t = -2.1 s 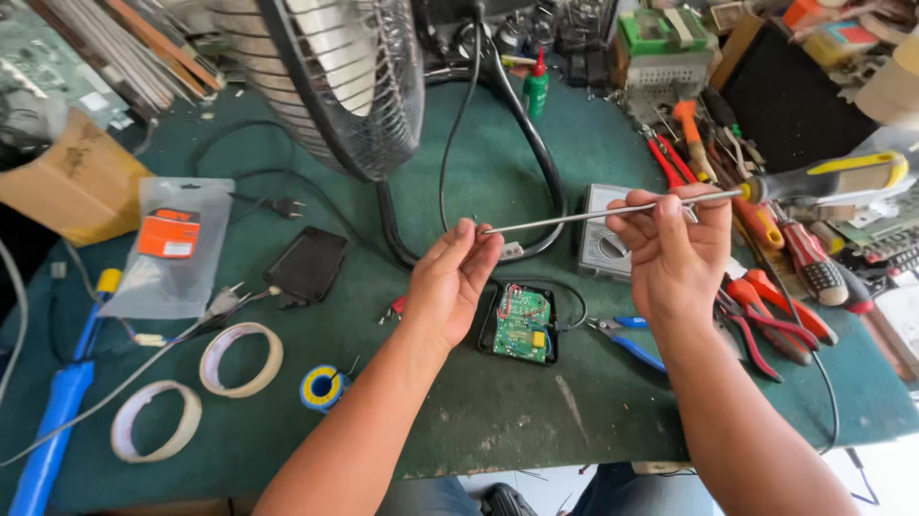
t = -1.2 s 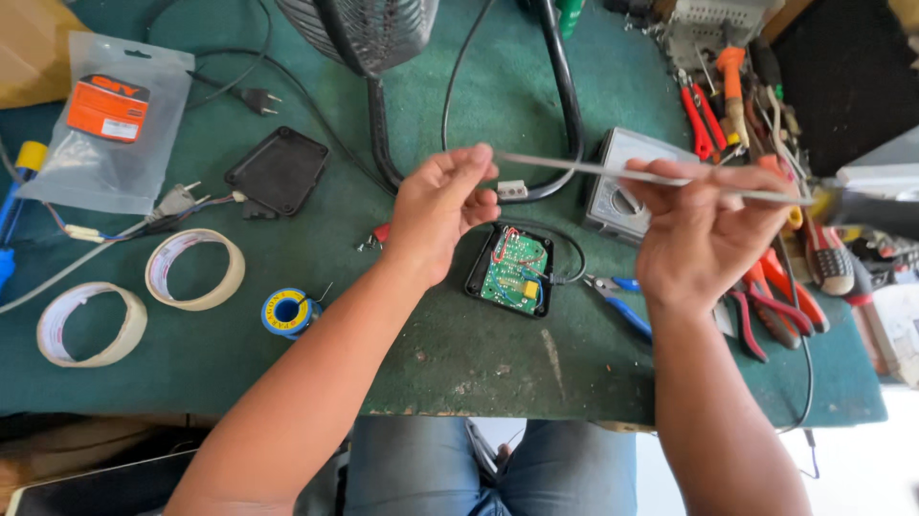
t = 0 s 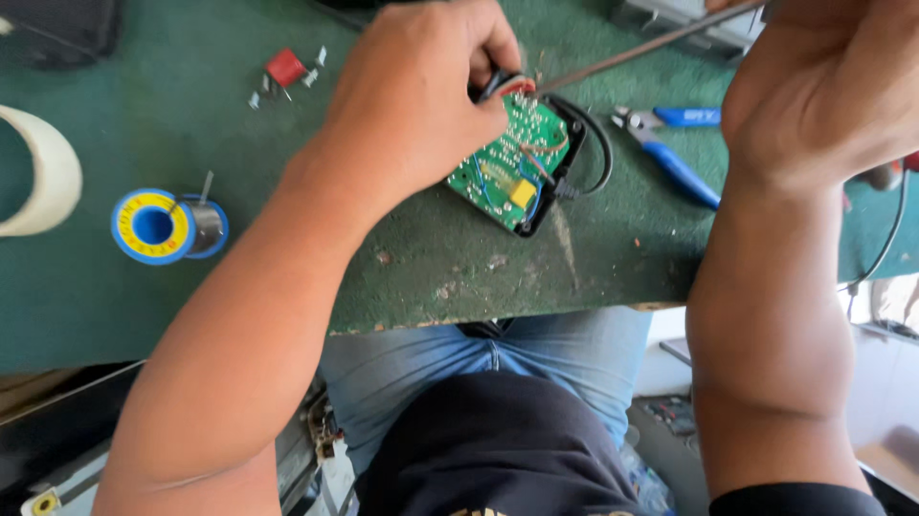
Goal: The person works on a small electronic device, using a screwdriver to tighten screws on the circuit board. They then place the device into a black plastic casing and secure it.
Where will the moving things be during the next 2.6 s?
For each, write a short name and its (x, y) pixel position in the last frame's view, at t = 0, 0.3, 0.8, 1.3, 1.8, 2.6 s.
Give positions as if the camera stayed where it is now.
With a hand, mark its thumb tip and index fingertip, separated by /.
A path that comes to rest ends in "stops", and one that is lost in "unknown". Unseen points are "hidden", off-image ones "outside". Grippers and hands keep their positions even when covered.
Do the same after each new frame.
long screwdriver with black and yellow handle: (747, 7) outside outside outside outside outside
right hand: outside/(827, 19) outside outside outside outside outside

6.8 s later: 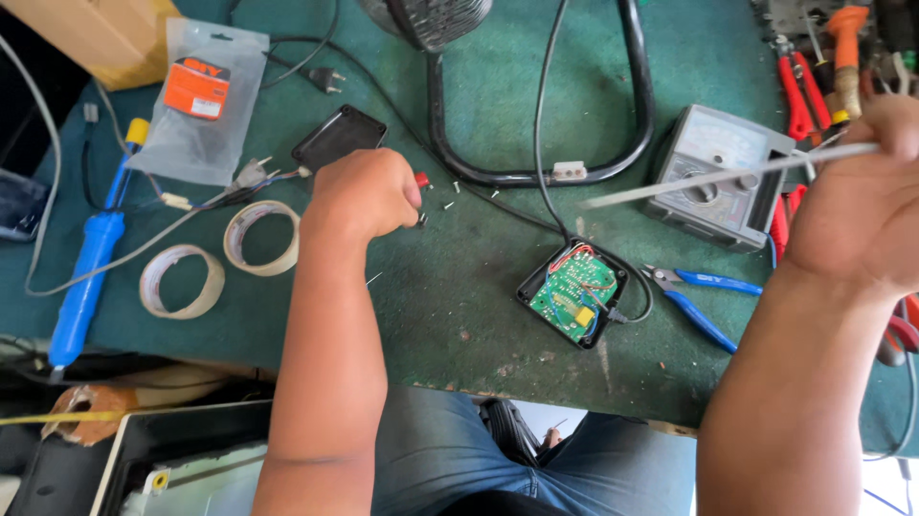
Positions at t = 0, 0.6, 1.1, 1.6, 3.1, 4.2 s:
long screwdriver with black and yellow handle: (826, 155) (879, 161) (834, 148) (652, 125) (722, 193) (679, 191)
green circuit board in black plastic casing: (573, 292) (573, 292) (573, 292) (573, 292) (568, 297) (552, 303)
small screw: hidden (568, 166) (554, 154) (542, 143) (525, 303) (513, 310)
left hand: (403, 217)/(418, 212) (554, 169)/(563, 165) (544, 155)/(555, 150) (534, 146)/(540, 144) (558, 275)/(578, 242) (570, 282)/(575, 256)
right hand: outside outside outside (886, 112)/(883, 139) (659, 232)/(683, 197) (624, 227)/(624, 206)

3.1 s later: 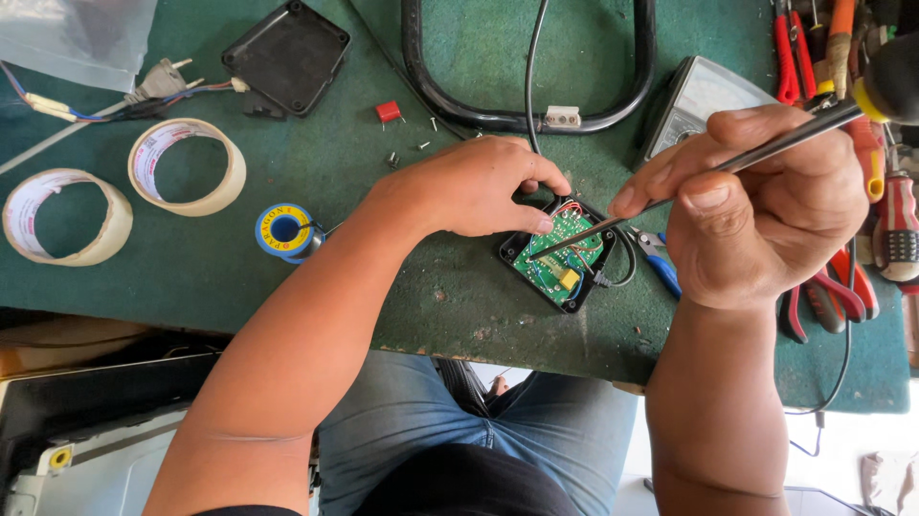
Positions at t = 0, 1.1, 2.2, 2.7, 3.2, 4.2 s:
long screwdriver with black and yellow handle: (790, 140) (739, 134) (748, 155) (770, 122) (817, 206) (848, 203)
green circuit board in black plastic casing: (559, 252) (555, 257) (553, 256) (563, 253) (579, 257) (582, 257)
left hand: (545, 228)/(566, 192) (560, 236)/(564, 208) (561, 237)/(566, 204) (525, 291)/(592, 203) (556, 302)/(590, 210) (490, 134)/(464, 153)
right hand: (705, 183)/(734, 143) (666, 174)/(657, 151) (638, 184)/(671, 183) (918, 245)/(889, 30) (892, 228)/(863, 166) outside

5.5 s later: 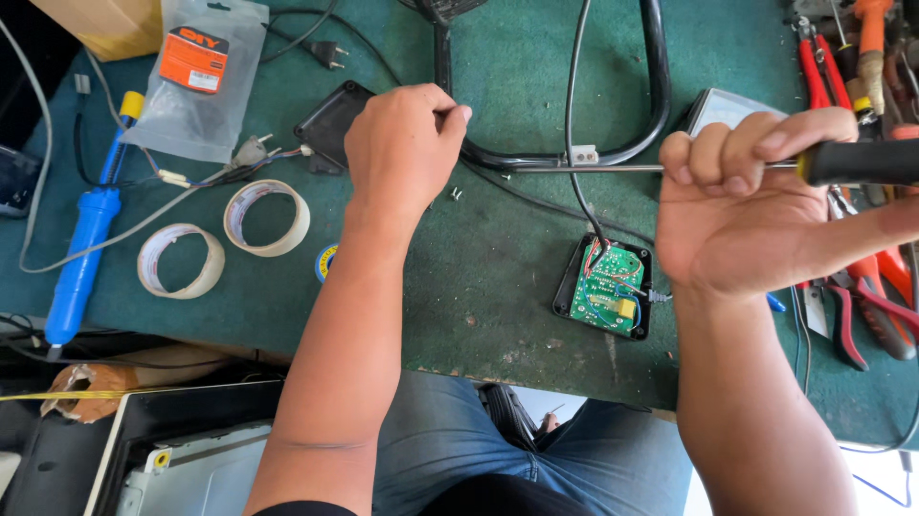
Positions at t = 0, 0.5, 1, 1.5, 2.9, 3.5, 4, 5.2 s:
long screwdriver with black and yellow handle: (761, 166) (800, 166) (852, 171) (913, 142) (774, 126) (773, 156) (767, 143) outside
small screw: hidden hidden (532, 164) (568, 198) (649, 251) (649, 261) (644, 252) (633, 268)
left hand: (457, 110)/(454, 129) (501, 182)/(520, 141) (541, 172)/(533, 169) (583, 205)/(573, 201) (651, 250)/(653, 245) (623, 350)/(658, 239) (610, 338)/(646, 234) (592, 355)/(631, 261)
right hand: outside/(771, 159) outside/(844, 149) outside (882, 139)/outside (715, 166)/(765, 163) (707, 193)/(780, 203) (764, 156)/(775, 179) outside

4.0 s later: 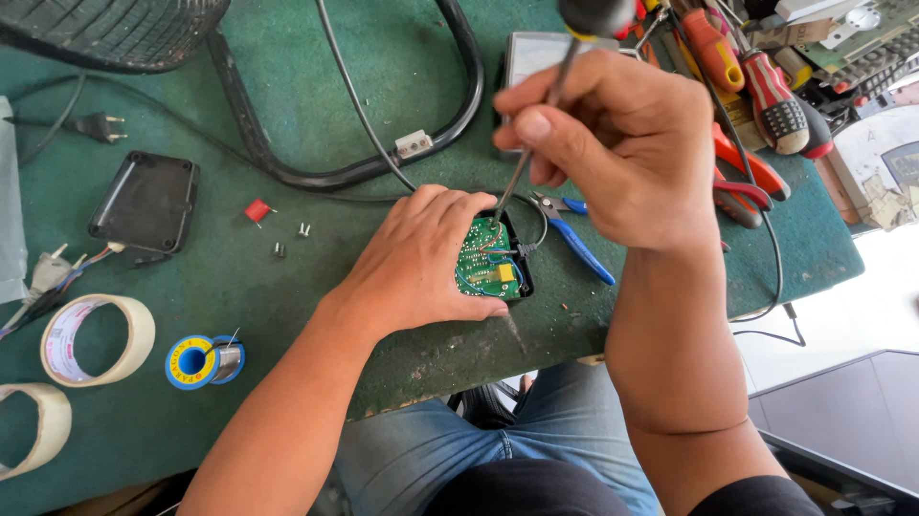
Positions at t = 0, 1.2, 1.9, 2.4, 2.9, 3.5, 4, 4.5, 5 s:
long screwdriver with black and yellow handle: (560, 79) (685, 97) outside outside (800, 64) (740, 64) stops
green circuit board in black plastic casing: (484, 258) (486, 275) (486, 270) (454, 188) (453, 190) (421, 176) (390, 138) (408, 111) (358, 126)
black power cord with strain relief: (528, 249) (528, 249) (528, 249) (528, 249) (528, 249) (528, 249) (498, 121) (484, 113) (439, 136)
left hand: (500, 315)/(493, 203) (492, 337)/(492, 234) (499, 335)/(497, 215) (490, 244)/(449, 156) (484, 249)/(445, 153) (452, 239)/(384, 100) (425, 203)/(288, 64) (403, 185)/(368, 93) (341, 124)/(289, 71)
right hand: (523, 111)/(546, 129) (760, 102)/(635, 18) outside outside (898, 101)/(809, 96) (623, 10)/(591, 7) (495, 114)/(469, 81) (486, 97)/(470, 88) (443, 160)/(432, 139)

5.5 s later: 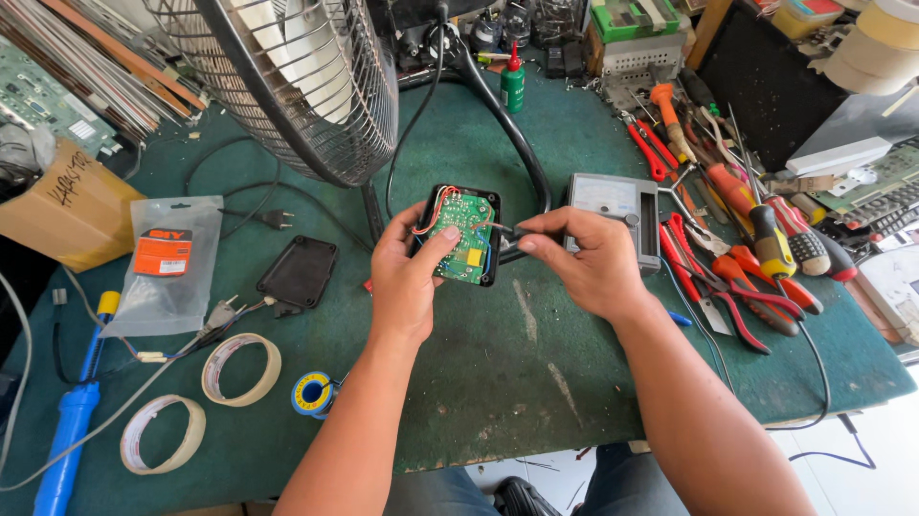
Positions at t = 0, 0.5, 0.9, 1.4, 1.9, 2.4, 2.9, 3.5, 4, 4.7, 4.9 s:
green circuit board in black plastic casing: (459, 235) (461, 237) (457, 234) (459, 237) (463, 238) (461, 239) (462, 236) (466, 239) (476, 244) (480, 251) hidden
black power cord with strain relief: (517, 234) (507, 245) (508, 242) (509, 244) (505, 246) (501, 250) (506, 245) (511, 246) (517, 253) (520, 262) hidden
left hand: (454, 230)/(430, 204) (458, 231)/(431, 202) (453, 229)/(425, 199) (456, 230)/(429, 200) (459, 232)/(431, 199) (456, 233)/(431, 201) (461, 237)/(428, 198) (461, 236)/(431, 204) (476, 244)/(445, 215) (490, 260)/(450, 230) unknown
right hand: (521, 240)/(525, 225) (510, 253)/(514, 243) (514, 250)/(518, 240) (509, 252)/(516, 241) (508, 253)/(514, 242) (501, 256)/(506, 247) (512, 245)/(514, 245) (512, 248)/(510, 237) (517, 254)/(515, 251) (519, 262)/(523, 255) unknown

